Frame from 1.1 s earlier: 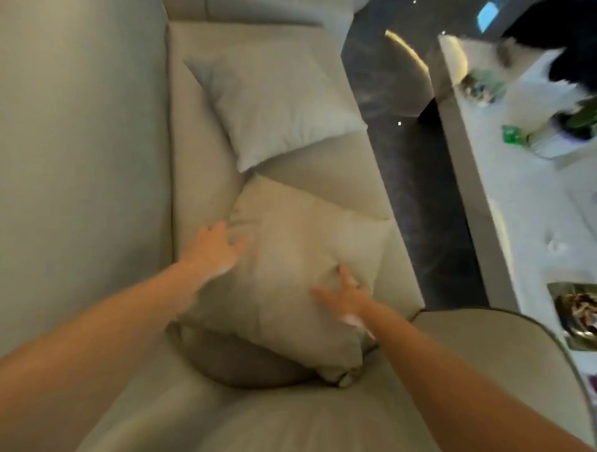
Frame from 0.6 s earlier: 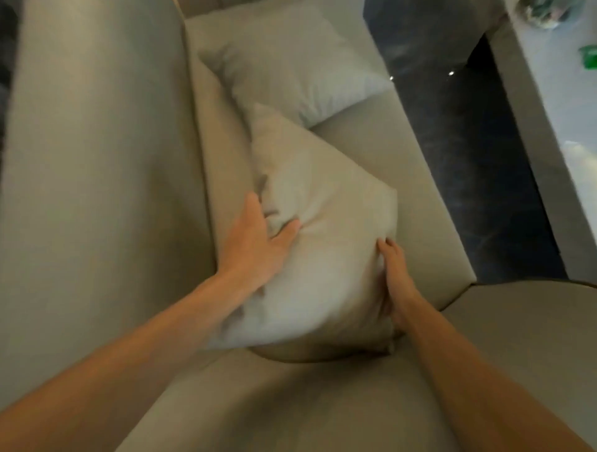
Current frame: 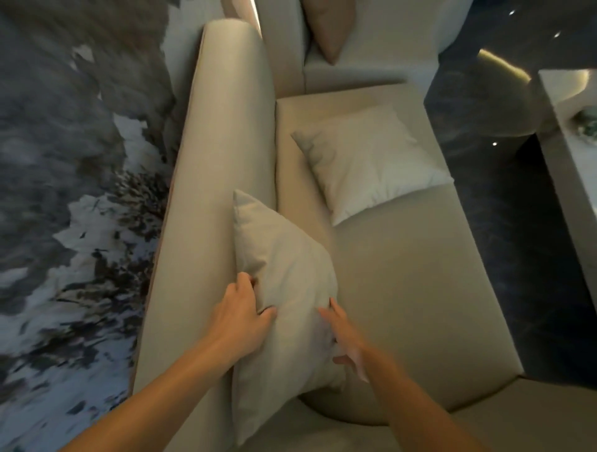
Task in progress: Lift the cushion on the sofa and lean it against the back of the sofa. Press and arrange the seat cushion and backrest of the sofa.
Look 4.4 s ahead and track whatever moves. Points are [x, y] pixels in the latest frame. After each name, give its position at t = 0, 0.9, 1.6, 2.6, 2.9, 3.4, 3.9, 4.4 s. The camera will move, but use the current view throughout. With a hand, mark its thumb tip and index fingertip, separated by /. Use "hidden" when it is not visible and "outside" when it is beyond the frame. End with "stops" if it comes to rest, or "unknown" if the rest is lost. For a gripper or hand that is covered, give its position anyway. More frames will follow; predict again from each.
light gray square cushion: [280, 312] [299, 256] stops
light gray square cushion: [371, 160] [356, 165] [286, 116] [291, 101] stops
beige curved sofa section: [359, 270] [359, 270] [359, 270] [358, 270] [361, 266] [353, 246] [328, 233] [318, 226]
left hand: [276, 306]/[255, 288] [336, 179]/[332, 191] [265, 121]/[257, 119] [199, 451]/[162, 417] [196, 448]/[161, 417] [187, 371]/[155, 348] [151, 311]/[124, 287] [139, 285]/[117, 263]
right hand: [318, 305]/[330, 297] [351, 180]/[379, 184] [283, 148]/[281, 161] outside outside outside/[269, 427] [177, 401]/[213, 380] [155, 361]/[190, 345]

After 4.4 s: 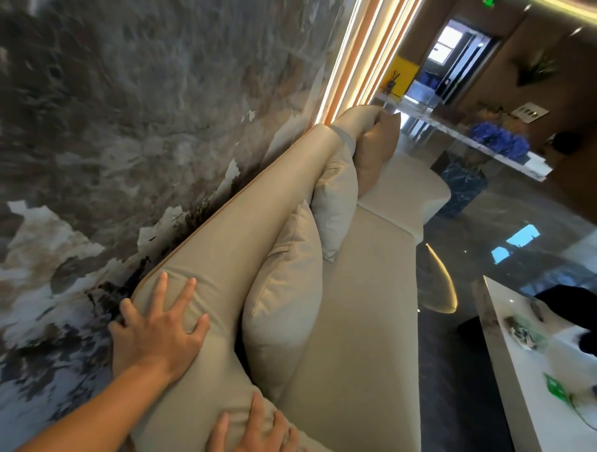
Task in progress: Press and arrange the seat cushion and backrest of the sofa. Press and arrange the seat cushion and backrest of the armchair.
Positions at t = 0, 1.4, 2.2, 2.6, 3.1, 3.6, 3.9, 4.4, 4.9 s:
beige curved sofa section: [336, 322] hidden [323, 329] [327, 331] outside stops

